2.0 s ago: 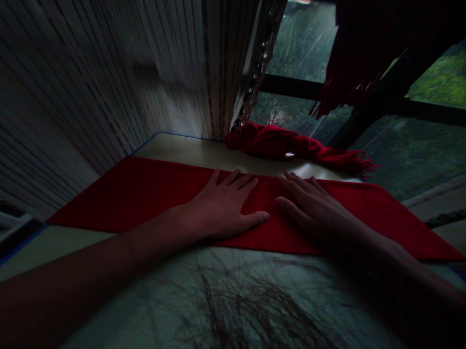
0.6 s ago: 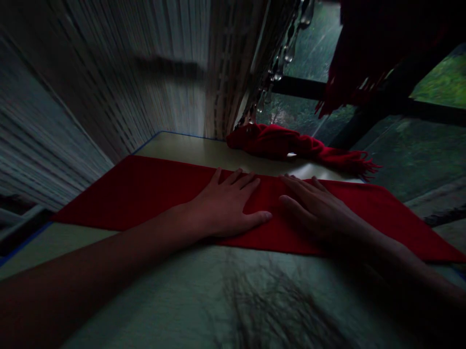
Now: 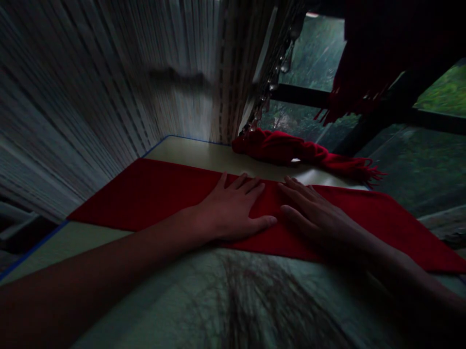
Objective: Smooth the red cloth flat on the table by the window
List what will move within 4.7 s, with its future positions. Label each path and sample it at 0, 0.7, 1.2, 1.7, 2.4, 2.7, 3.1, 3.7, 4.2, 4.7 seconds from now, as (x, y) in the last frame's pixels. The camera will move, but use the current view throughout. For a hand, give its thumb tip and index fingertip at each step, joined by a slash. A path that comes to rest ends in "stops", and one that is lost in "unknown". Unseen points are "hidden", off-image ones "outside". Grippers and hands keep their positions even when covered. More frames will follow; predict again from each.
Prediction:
right hand: (281, 208)/(276, 185) (284, 206)/(279, 182) (284, 205)/(279, 183) (284, 206)/(278, 183) (284, 206)/(280, 184) (287, 201)/(283, 178) (285, 204)/(280, 183) (285, 204)/(279, 184) (287, 203)/(283, 181) (285, 204)/(279, 182)

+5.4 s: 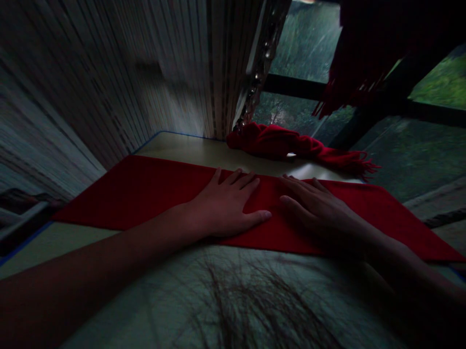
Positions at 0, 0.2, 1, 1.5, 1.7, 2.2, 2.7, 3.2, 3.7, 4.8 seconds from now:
right hand: (281, 200)/(276, 180) (281, 199)/(277, 177) (279, 201)/(274, 178) (277, 203)/(274, 181) (276, 203)/(273, 181) (277, 203)/(273, 182) (276, 204)/(271, 180) (278, 203)/(272, 180) (275, 207)/(271, 182) (275, 208)/(271, 183)

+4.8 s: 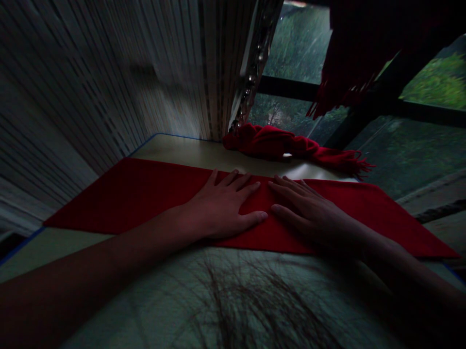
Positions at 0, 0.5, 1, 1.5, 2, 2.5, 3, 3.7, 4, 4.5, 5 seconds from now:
right hand: (272, 208)/(268, 184) (271, 207)/(268, 183) (271, 208)/(266, 183) (271, 208)/(267, 184) (269, 209)/(264, 184) (275, 205)/(269, 177) (274, 205)/(268, 181) (276, 202)/(270, 178) (277, 202)/(273, 178) (279, 201)/(273, 176) (276, 205)/(268, 180)

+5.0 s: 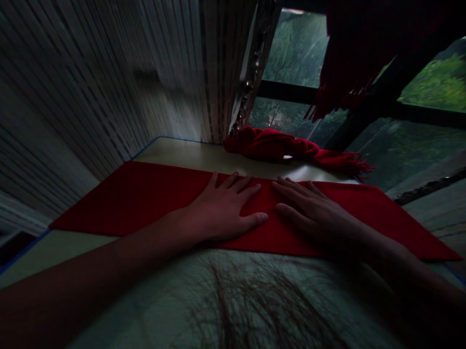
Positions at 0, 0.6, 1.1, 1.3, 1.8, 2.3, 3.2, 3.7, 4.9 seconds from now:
right hand: (277, 207)/(269, 182) (278, 205)/(271, 183) (278, 204)/(273, 179) (279, 202)/(273, 177) (275, 208)/(270, 183) (277, 206)/(273, 181) (277, 203)/(274, 179) (271, 204)/(268, 179) (283, 195)/(276, 182)

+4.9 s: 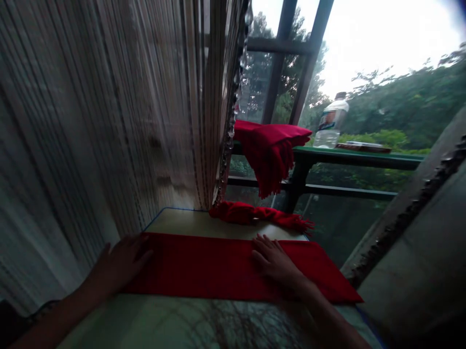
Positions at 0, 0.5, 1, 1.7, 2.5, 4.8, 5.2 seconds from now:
long folded red cloth: (229, 266) (229, 266) (229, 266) (229, 266) (229, 266) (226, 255) (224, 255)
left hand: (149, 250)/(151, 243) (214, 251)/(205, 258) (212, 251)/(202, 248) (255, 258)/(258, 239) (216, 253)/(206, 256) (315, 240)/(305, 245) (277, 264)/(274, 257)
right hand: (253, 253)/(250, 241) (272, 252)/(267, 240) (262, 248)/(261, 234) (257, 252)/(252, 239) (261, 250)/(258, 238) (313, 275)/(304, 256) (314, 256)/(306, 240)

